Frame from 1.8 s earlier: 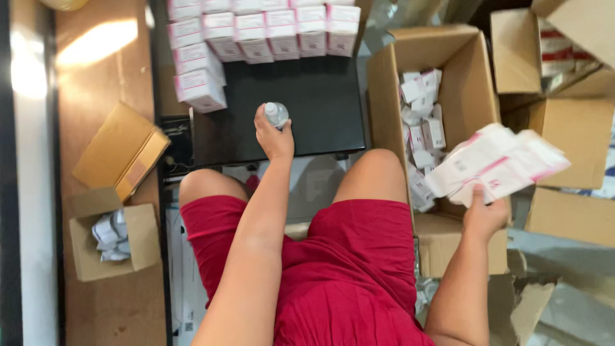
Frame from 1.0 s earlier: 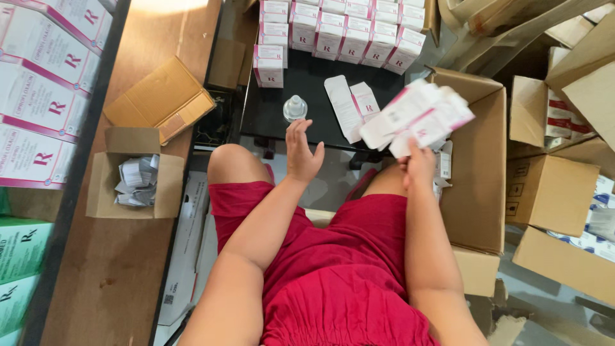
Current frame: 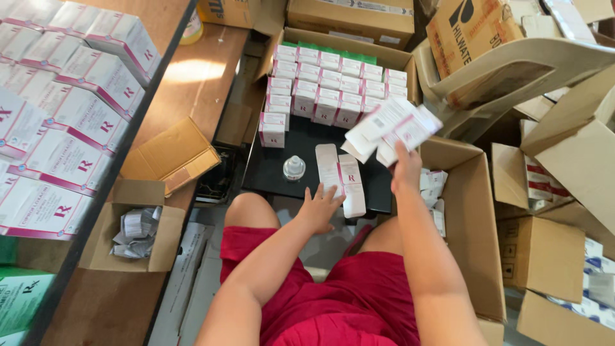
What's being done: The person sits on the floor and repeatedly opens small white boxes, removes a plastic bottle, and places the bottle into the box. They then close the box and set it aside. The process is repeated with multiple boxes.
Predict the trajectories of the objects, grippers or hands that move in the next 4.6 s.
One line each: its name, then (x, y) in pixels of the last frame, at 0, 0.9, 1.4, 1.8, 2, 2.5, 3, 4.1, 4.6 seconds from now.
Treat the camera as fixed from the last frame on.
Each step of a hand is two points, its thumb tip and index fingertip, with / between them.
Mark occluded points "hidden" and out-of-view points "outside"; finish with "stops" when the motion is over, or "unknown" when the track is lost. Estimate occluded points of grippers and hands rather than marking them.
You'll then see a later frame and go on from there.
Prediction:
bunch of flat white-and-pink cartons: (392, 130) (355, 102) stops
single white-and-pink carton: (341, 179) (357, 187) (331, 205) (309, 200) (312, 210) (358, 251) (334, 237) (315, 225) (303, 244)
left hand: (331, 231)/(343, 197) (335, 202)/(306, 172) (345, 215)/(305, 163) (323, 191)/(288, 163) (311, 182)/(288, 163) (313, 195)/(306, 168) (318, 203)/(319, 183) (288, 188)/(305, 179) (296, 190)/(313, 176)
right hand: (401, 141)/(398, 141) (348, 185)/(355, 179) (319, 211)/(335, 183) (328, 204)/(340, 168) (331, 213)/(340, 191) (331, 205)/(343, 192) (316, 223)/(332, 217) (306, 231)/(303, 220) (316, 214)/(333, 206)

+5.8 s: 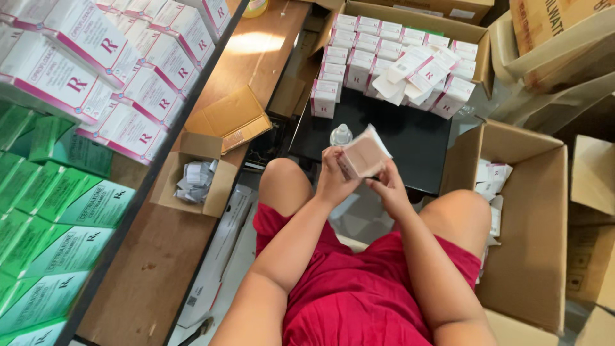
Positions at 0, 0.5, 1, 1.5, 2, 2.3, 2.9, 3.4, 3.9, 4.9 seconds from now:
clear plastic bottle: (340, 136) (340, 136) (340, 136) (340, 136) (340, 136) (325, 138) (339, 169) (348, 166) (352, 156) (358, 156)
single white-and-pink carton: (363, 156) (374, 129) stops
folded paper leaflet: hidden hidden hidden (186, 144) (325, 179) (357, 178) (356, 164) (337, 153) (329, 146) (357, 165)
left hand: (364, 175)/(337, 147) (367, 175)/(347, 142) (195, 121)/(186, 119) (189, 146)/(178, 139) (318, 169)/(314, 164) (341, 155)/(320, 129) (341, 192)/(339, 167) (350, 182)/(343, 158) (349, 175)/(318, 149) (352, 183)/(340, 147)
right hand: (368, 181)/(373, 153) (374, 157)/(385, 142) (395, 142)/(419, 136) (384, 151)/(394, 151) (318, 185)/(326, 154) (357, 178)/(359, 171) (363, 162)/(367, 157) (367, 158)/(355, 157) (355, 166)/(357, 151) (349, 170)/(367, 147)

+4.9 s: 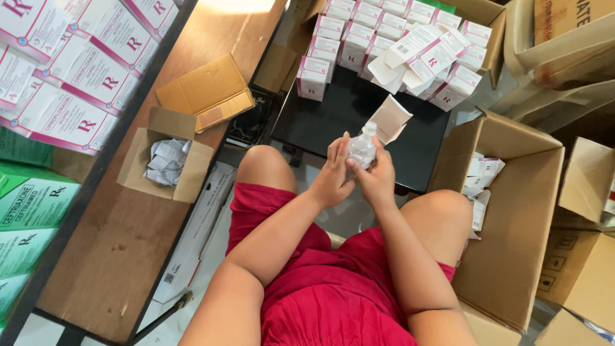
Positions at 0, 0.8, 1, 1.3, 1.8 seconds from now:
clear plastic bottle: (362, 147) (377, 135) (386, 132) (380, 133) (379, 136)
single white-and-pink carton: (389, 119) (373, 146) (378, 140) (376, 140) (373, 147)
folded paper leaflet: (359, 156) (372, 141) (382, 140) hidden hidden
left hand: (353, 175)/(344, 136) (367, 162)/(367, 141) (367, 165)/(361, 134) (364, 165)/(360, 135) (360, 170)/(358, 141)
right hand: (351, 161)/(371, 137) (363, 150)/(390, 127) (375, 145)/(402, 123) (368, 148)/(392, 125) (361, 144)/(392, 128)

